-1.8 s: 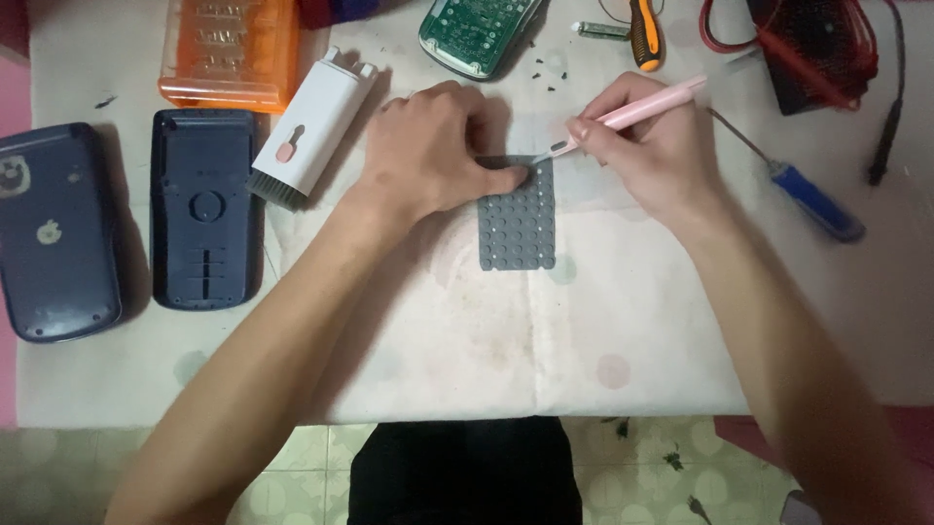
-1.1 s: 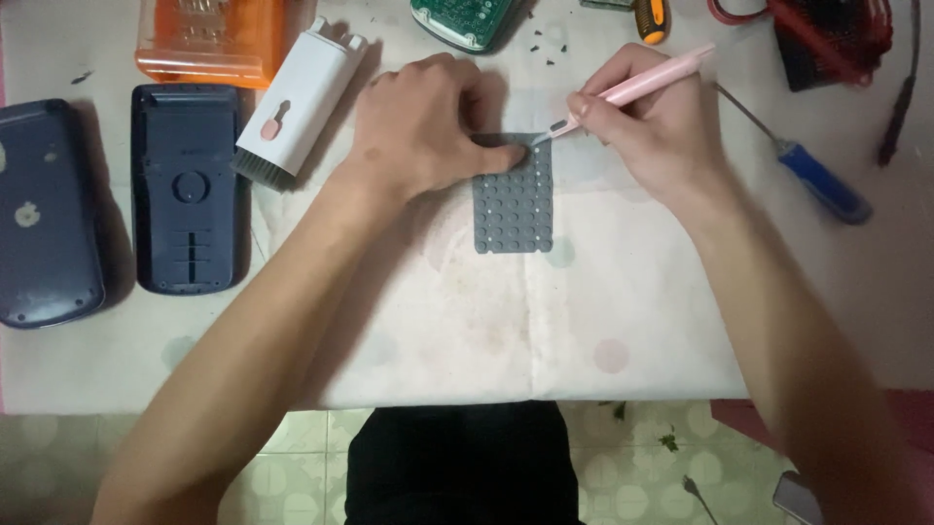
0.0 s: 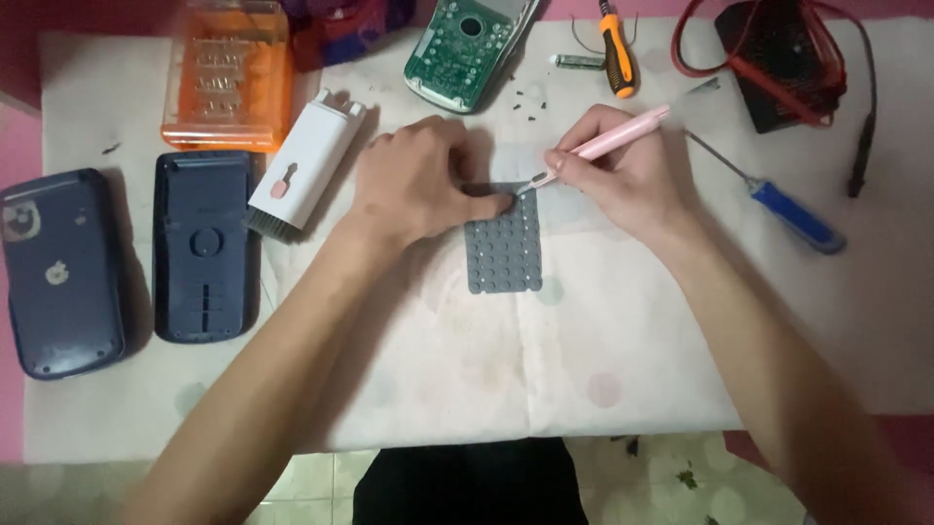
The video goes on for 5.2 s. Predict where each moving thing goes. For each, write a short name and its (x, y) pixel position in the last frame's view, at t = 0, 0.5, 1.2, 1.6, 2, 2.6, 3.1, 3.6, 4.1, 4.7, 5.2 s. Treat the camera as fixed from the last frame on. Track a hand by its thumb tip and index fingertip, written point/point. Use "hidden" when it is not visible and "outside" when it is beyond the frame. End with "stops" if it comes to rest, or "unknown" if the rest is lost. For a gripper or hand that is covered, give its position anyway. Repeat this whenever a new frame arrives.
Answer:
left hand: (501, 209)/(468, 183) (506, 210)/(465, 185) (504, 210)/(466, 180) (502, 211)/(466, 183) (501, 210)/(465, 184) (482, 193)/(463, 181) (469, 199)/(464, 174) stops
right hand: (546, 158)/(559, 154) (550, 166)/(560, 159) (549, 162)/(559, 157) (550, 161)/(557, 156) (549, 165)/(556, 159) (565, 162)/(571, 160) (566, 161)/(573, 163) (564, 160)/(573, 162) (565, 156)/(573, 158) (566, 148)/(574, 150) (567, 146)/(574, 146)

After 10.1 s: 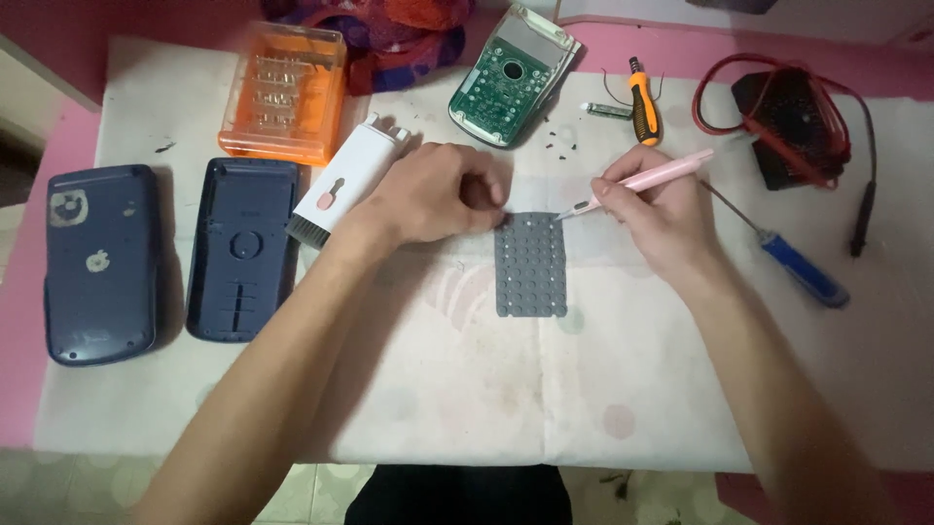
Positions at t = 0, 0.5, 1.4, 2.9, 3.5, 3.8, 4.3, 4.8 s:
pink cleaning pen: (642, 181) (640, 182) (642, 181) (645, 176) (602, 198) (595, 217) stops
left hand: (504, 220)/(501, 199) (507, 221)/(500, 200) (510, 219)/(508, 203) (508, 188)/(509, 177) (517, 143)/(527, 140) (517, 208)/(522, 197) (507, 224)/(527, 205) (519, 231)/(530, 212)
right hand: (597, 185)/(606, 187) (595, 186)/(604, 188) (597, 184)/(603, 188) (619, 158)/(593, 164) (539, 219)/(549, 205) (528, 233)/(536, 224) stops

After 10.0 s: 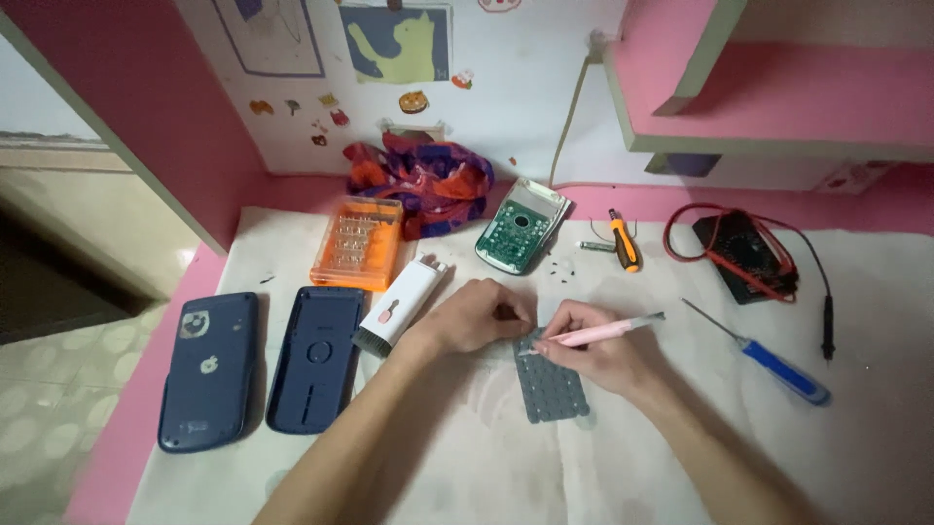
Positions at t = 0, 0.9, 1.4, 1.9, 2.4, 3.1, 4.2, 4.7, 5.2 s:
pink cleaning pen: (591, 334) (592, 336) (591, 336) (610, 340) (605, 345) stops
left hand: (533, 331)/(535, 325) (535, 334)/(535, 326) (533, 332)/(532, 326) (533, 333)/(534, 329) (529, 333)/(523, 341) (524, 333)/(524, 343) (525, 333)/(521, 340) (525, 333)/(525, 342) (530, 336)/(532, 333)
right hand: (538, 347)/(542, 340) (539, 347)/(542, 342) (542, 349)/(545, 341) (558, 344)/(565, 337) (547, 350)/(563, 350) (552, 352)/(563, 350) (548, 348)/(561, 346) stops

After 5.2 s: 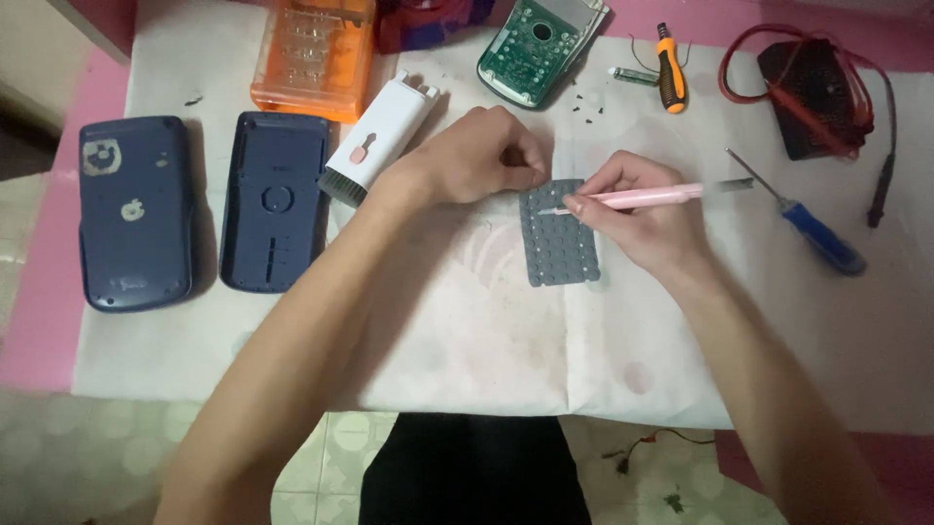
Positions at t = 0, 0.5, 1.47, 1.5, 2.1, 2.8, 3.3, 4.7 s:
pink cleaning pen: (639, 198) (654, 193) (651, 193) (652, 193) (654, 195) (653, 195) (666, 192) (667, 192)
right hand: (573, 203)/(581, 194) (586, 198)/(595, 194) (584, 200)/(592, 194) (585, 200)/(592, 193) (587, 200)/(593, 195) (586, 200)/(594, 194) (601, 189)/(610, 191) (600, 189)/(608, 193)

